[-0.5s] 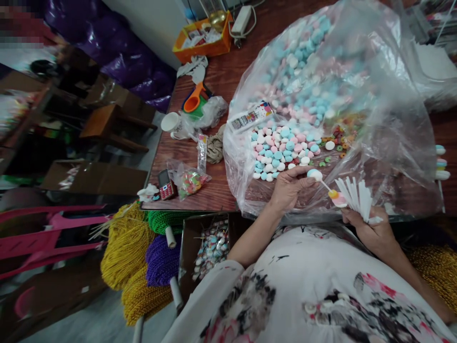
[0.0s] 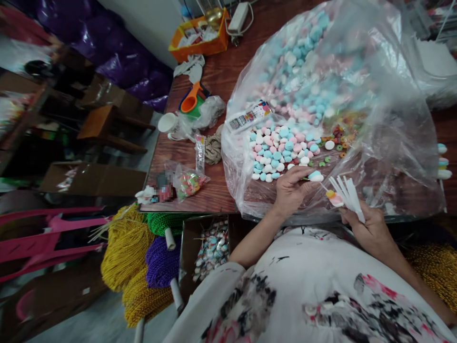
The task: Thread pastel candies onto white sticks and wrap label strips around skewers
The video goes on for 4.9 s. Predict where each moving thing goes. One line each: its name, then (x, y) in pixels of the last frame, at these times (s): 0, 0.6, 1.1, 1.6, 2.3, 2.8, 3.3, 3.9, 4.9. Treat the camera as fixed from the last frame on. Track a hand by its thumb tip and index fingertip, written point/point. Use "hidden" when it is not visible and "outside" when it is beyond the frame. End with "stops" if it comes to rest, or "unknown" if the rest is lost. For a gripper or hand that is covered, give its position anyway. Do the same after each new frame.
bunch of white sticks: (351, 198) (355, 200) (349, 196) (360, 188) (429, 182) (402, 188) (392, 187) (363, 186) (352, 193)
pastel candy skewer: (333, 197) (328, 194) (327, 191) (335, 183) (391, 171) (366, 176) (361, 177) (338, 182) (333, 188)
blue marshmallow candy: (316, 176) (316, 176) (321, 174) (331, 172) (391, 160) (364, 166) (357, 168) (333, 176) (328, 182)
left hand: (320, 187)/(316, 172) (314, 183)/(319, 175) (314, 181)/(324, 174) (332, 184)/(334, 171) (343, 158)/(349, 159) (336, 156)/(338, 157) (333, 158)/(336, 158) (324, 173)/(327, 170) (326, 176)/(327, 172)
right hand: (345, 214)/(343, 218) (336, 210)/(341, 225) (332, 206)/(337, 220) (340, 200)/(344, 213) (378, 192)/(380, 200) (367, 196)/(368, 205) (365, 198)/(366, 207) (348, 201)/(351, 210) (342, 205)/(339, 207)

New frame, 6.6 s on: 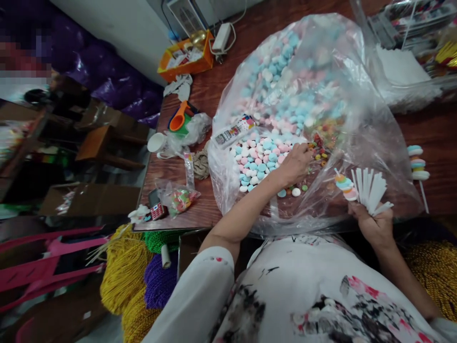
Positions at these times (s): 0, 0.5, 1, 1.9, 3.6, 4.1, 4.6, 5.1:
bunch of white sticks: (370, 191) (371, 195) (347, 206) (337, 201) hidden (354, 186) (360, 192) (362, 186)
pastel candy skewer: (346, 187) (346, 188) (324, 202) (309, 197) (427, 155) stops
blue marshmallow candy: (345, 185) (344, 187) (317, 202) (305, 197) (427, 156) stops
blue and white marshmallow candy: hidden (315, 164) (304, 179) (302, 181) (416, 144) stops
left hand: (306, 163)/(310, 160) (319, 168)/(319, 162) (303, 190)/(298, 180) (298, 196)/(299, 192) (300, 157)/(303, 161) (303, 168)/(301, 170) (296, 172)/(297, 173) (303, 176)/(307, 173)
right hand: (350, 203)/(351, 211) (350, 206)/(351, 214) (332, 218)/(333, 228) (318, 213)/(321, 224) unknown

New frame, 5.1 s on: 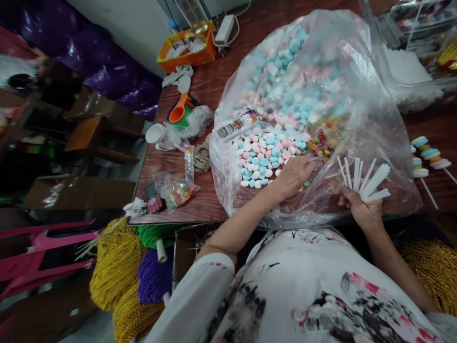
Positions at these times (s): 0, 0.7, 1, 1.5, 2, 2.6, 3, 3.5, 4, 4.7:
bunch of white sticks: (366, 182) (354, 191) (344, 192) (337, 200) (356, 193) (363, 185) (358, 198) (349, 200) (363, 181) (365, 190)
pastel candy skewer: (343, 173) (320, 186) (323, 188) (319, 194) (328, 182) (341, 181) (331, 189) (326, 193) (341, 181) (343, 187)
pink marshmallow candy: hidden (301, 169) (303, 170) (310, 176) (334, 193) (344, 184) (334, 193) (328, 195) (343, 184) (346, 190)
yellow candy ring: hidden hidden hidden hidden hidden (327, 152) (304, 169) (315, 181) (341, 180) (343, 188)
left hand: (306, 171)/(310, 169) (305, 173)/(297, 155) (309, 178)/(305, 166) (311, 185)/(313, 179) (335, 198)/(337, 195) (328, 155)/(325, 155) (308, 174)/(305, 169) (310, 178)/(310, 165) (322, 166)/(319, 163) (304, 160)/(310, 158)
right hand: (344, 187)/(341, 190) (335, 202)/(336, 211) (335, 206)/(335, 213) (326, 211)/(326, 216) (336, 203)/(337, 213) (346, 196)/(348, 205) (339, 207)/(340, 216) (333, 207)/(333, 215) (345, 193)/(347, 204) (349, 200)/(352, 210)

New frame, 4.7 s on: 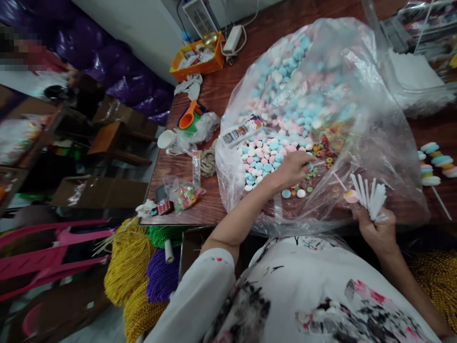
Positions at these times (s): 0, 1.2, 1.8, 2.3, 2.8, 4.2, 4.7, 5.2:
bunch of white sticks: (371, 197) (373, 196) (343, 199) (347, 209) (342, 205) hidden (389, 194) (381, 193)
pastel candy skewer: (348, 193) (351, 193) (326, 198) (321, 200) (315, 198) hidden (359, 184) (353, 184)
pink marshmallow candy: (351, 197) (354, 196) (329, 201) (325, 204) (319, 202) hidden (358, 192) (353, 191)
blue marshmallow candy: hidden hidden (300, 176) (304, 180) (305, 179) hidden (359, 180) (352, 180)
yellow candy ring: (348, 194) (351, 193) (326, 198) (320, 199) (316, 197) hidden (358, 188) (353, 187)
left hand: (307, 166)/(314, 164) (306, 158)/(313, 155) (303, 184)/(301, 170) (300, 186)/(306, 179) (302, 187)/(307, 181) (291, 198)/(292, 196) (321, 154)/(324, 155) (320, 167)/(322, 167)
right hand: (353, 207)/(357, 218) (354, 205)/(355, 213) (333, 212)/(331, 214) (328, 215)/(333, 231) (321, 212)/(325, 226) unknown

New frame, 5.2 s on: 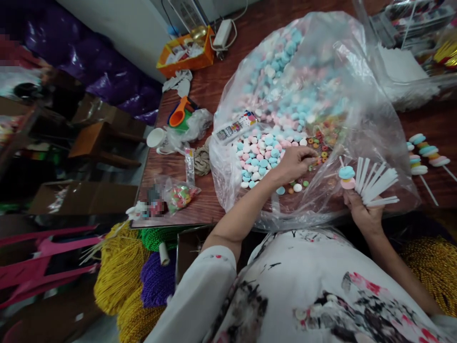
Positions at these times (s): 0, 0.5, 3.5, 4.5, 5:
bunch of white sticks: (373, 183) (347, 187) (370, 186) (362, 186) (350, 192)
pastel candy skewer: (347, 176) (327, 187) (343, 178) (339, 180) (323, 187)
pink marshmallow candy: (348, 183) (333, 191) (345, 187) (341, 187) (330, 193)
blue marshmallow candy: (346, 172) (326, 182) (343, 177) (338, 178) (324, 184)
yellow candy ring: (347, 179) (330, 189) hidden hidden hidden
left hand: (315, 160)/(317, 161) (313, 168)/(310, 165) (296, 170)/(295, 172) (301, 158)/(305, 153) (307, 171)/(304, 157)
right hand: (346, 190)/(350, 204) (333, 201)/(340, 212) (344, 194)/(349, 206) (341, 194)/(345, 206) (332, 202)/(339, 214)

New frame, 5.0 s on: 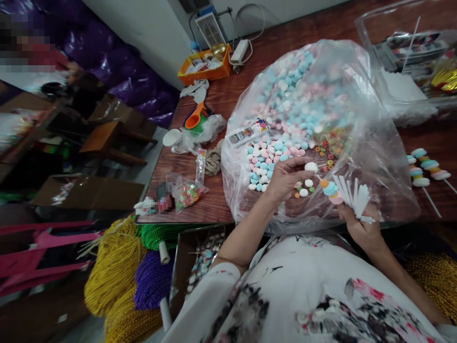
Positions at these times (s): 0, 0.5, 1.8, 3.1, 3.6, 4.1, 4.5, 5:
bunch of white sticks: (355, 197) (346, 202) (343, 203) (344, 193) (357, 191) (371, 189) (365, 186) (364, 181)
pastel candy skewer: (331, 190) (322, 195) (315, 194) (322, 193) (436, 163) stops
pink marshmallow candy: (336, 198) (328, 203) (322, 205) (324, 204) hidden hidden hidden hidden
blue marshmallow candy: (330, 189) (321, 194) (316, 194) (321, 194) hidden hidden hidden hidden
white marshmallow candy: (311, 168) (307, 177) (308, 181) (318, 182) (429, 155) stops
left hand: (316, 174)/(313, 161) (308, 183)/(305, 176) (303, 187)/(308, 181) (319, 187)/(326, 177) (287, 197)/(291, 193) (297, 179)/(297, 181) (296, 182)/(301, 183) (298, 178)/(302, 179)
right hand: (338, 206)/(345, 219) (331, 213)/(337, 225) (324, 213)/(331, 228) (329, 205)/(332, 217) unknown

